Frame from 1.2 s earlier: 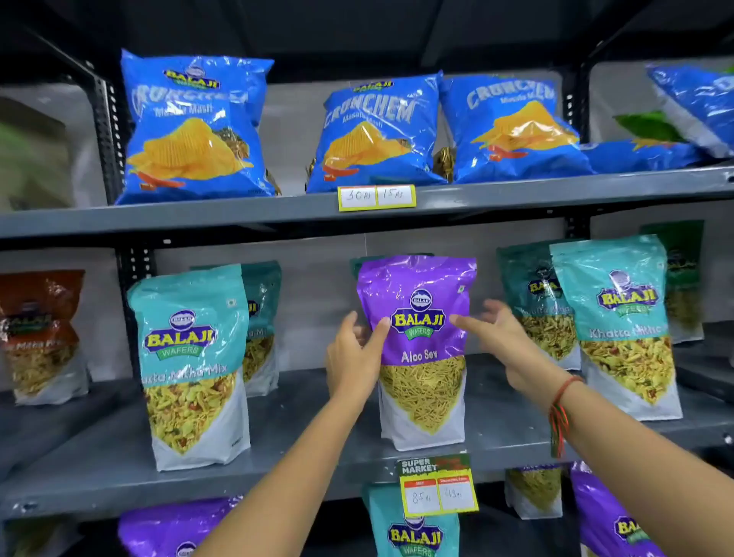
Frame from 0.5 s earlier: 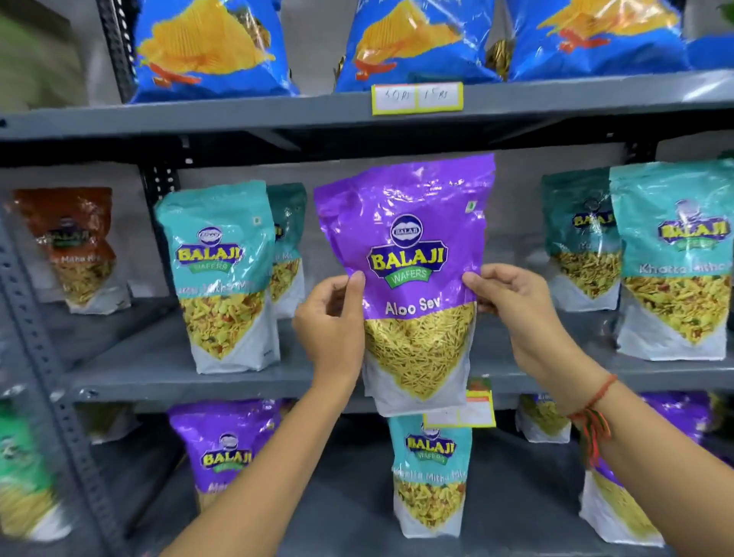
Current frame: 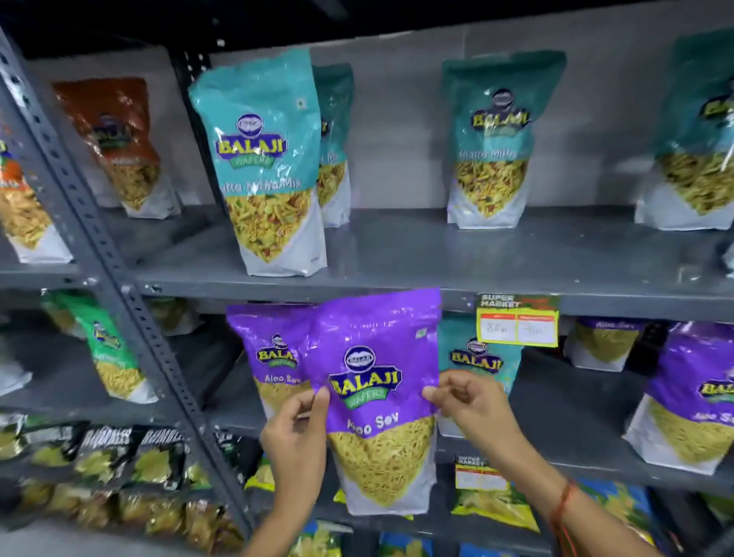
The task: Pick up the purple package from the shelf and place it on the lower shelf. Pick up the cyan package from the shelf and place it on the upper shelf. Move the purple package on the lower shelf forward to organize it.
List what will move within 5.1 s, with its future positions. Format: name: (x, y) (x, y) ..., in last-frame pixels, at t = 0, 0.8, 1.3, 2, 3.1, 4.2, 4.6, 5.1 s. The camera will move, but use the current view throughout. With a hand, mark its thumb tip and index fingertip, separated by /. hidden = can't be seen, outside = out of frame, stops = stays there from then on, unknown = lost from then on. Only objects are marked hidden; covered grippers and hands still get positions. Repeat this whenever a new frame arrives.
purple Aloo Sev snack pouch: (376, 402) (378, 371) (388, 367) stops
cyan Khatta Mitha Mix snack pouch: (476, 365) (476, 365) (476, 365) (512, 455) (498, 169) (511, 176) (515, 170) (515, 170)
left hand: (323, 391)/(329, 402) (345, 373)/(340, 371) (454, 370)/(435, 364) (466, 445)/(461, 458) (453, 130)/(458, 144) (499, 262)/(464, 232) (479, 248)/(450, 219) (360, 406)/(340, 387)
right hand: (424, 392)/(428, 408) (413, 381)/(410, 378) (506, 374)/(511, 374) (550, 450)/(549, 472) (562, 136)/(583, 174) (524, 267)/(535, 231) (536, 233)/(574, 198) (424, 394)/(437, 376)

